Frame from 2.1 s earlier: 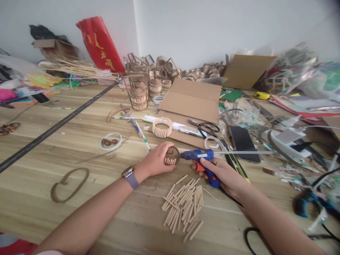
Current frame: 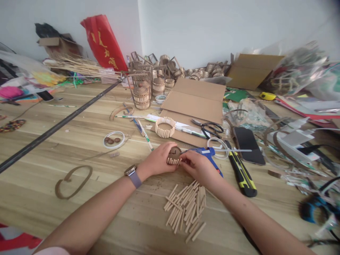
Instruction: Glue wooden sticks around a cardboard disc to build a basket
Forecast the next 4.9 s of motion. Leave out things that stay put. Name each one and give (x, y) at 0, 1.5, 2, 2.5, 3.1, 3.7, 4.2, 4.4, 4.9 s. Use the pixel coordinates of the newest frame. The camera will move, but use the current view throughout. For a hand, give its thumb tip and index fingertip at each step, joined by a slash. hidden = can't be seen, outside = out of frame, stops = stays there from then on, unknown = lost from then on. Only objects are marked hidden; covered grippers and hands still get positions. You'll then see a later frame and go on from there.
blue hot glue gun: (205, 152) (205, 154) (211, 155) (209, 164) (205, 168) stops
left hand: (175, 164)/(178, 146) (174, 166)/(178, 146) (175, 166)/(176, 140) (175, 165)/(175, 138) (175, 165)/(176, 141) stops
right hand: (183, 162)/(179, 163) (204, 164)/(209, 167) (206, 167)/(208, 166) (200, 169)/(196, 166) (198, 172)/(192, 169) stops

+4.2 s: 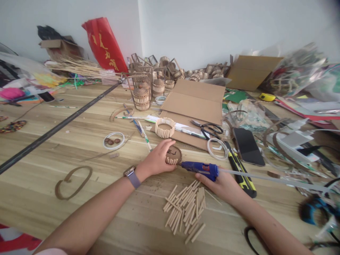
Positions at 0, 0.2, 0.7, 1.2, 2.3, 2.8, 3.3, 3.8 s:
blue hot glue gun: (203, 169) (203, 169) (203, 169) (208, 159) (203, 152) stops
right hand: (196, 173)/(192, 172) (196, 174)/(192, 173) (196, 173)/(192, 172) (200, 161)/(202, 170) (170, 188)/(164, 185) (188, 167)/(183, 170) (188, 166)/(184, 166) (183, 167)/(180, 170)

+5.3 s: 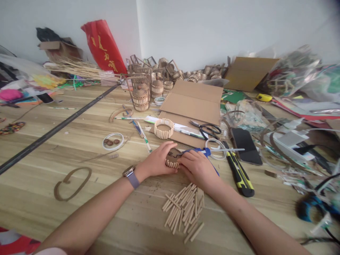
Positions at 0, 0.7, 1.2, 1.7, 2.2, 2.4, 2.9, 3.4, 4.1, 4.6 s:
blue hot glue gun: (201, 152) (201, 152) (201, 153) (205, 153) (206, 163) (207, 166) (205, 169) stops
right hand: (179, 164)/(179, 166) (180, 165)/(176, 157) (205, 161)/(208, 165) (205, 163)/(206, 162) (200, 173)/(198, 174) (198, 172)/(193, 167) (197, 173)/(191, 169) (196, 174)/(192, 171) stops

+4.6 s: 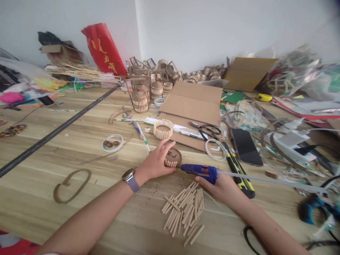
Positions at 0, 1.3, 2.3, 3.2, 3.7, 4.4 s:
blue hot glue gun: (203, 171) (208, 161) (201, 154) stops
right hand: (196, 176)/(192, 174) (202, 164)/(200, 169) (190, 189)/(190, 193) (185, 167)/(184, 168) (182, 165)/(181, 167) (180, 166)/(180, 169)

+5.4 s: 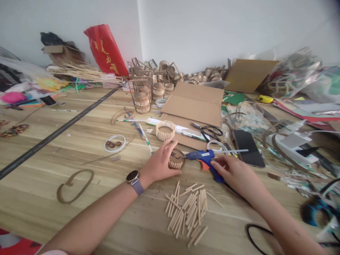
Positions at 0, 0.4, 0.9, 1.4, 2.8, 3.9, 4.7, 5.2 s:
blue hot glue gun: (205, 157) (208, 155) (212, 165) (209, 171) (207, 172) (203, 157) stops
short wooden stick: hidden hidden hidden hidden (197, 188) (196, 190) (196, 160) (186, 164)
right hand: (212, 162)/(214, 166) (207, 163)/(212, 167) (203, 171)/(204, 176) (200, 176)/(194, 170) (200, 176)/(193, 170) (200, 181)/(192, 182) (198, 163)/(193, 157) (189, 161)/(185, 163)

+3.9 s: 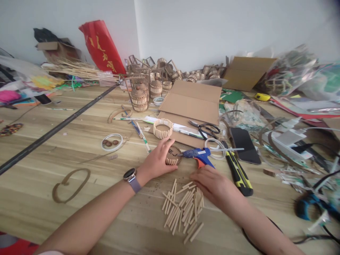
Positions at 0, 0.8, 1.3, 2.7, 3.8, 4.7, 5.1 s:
blue hot glue gun: (201, 154) (201, 154) (201, 154) (201, 154) (200, 155) (210, 161) (214, 170)
cardboard disc basket with stick rim: (173, 156) (173, 156) (174, 156) (173, 156) (174, 157) (176, 160) (176, 162)
short wooden stick: (192, 187) (192, 157) (182, 162) hidden hidden hidden hidden
left hand: (175, 167)/(176, 140) (175, 166)/(176, 139) (175, 167)/(175, 140) (177, 167)/(176, 140) (175, 166)/(175, 139) (176, 171)/(178, 142) (177, 175)/(179, 143)
right hand: (197, 178)/(189, 180) (194, 160)/(190, 154) (186, 159)/(182, 161) (182, 161)/(172, 152) (199, 163)/(206, 167) (200, 170)/(200, 172) (204, 178)/(205, 178)

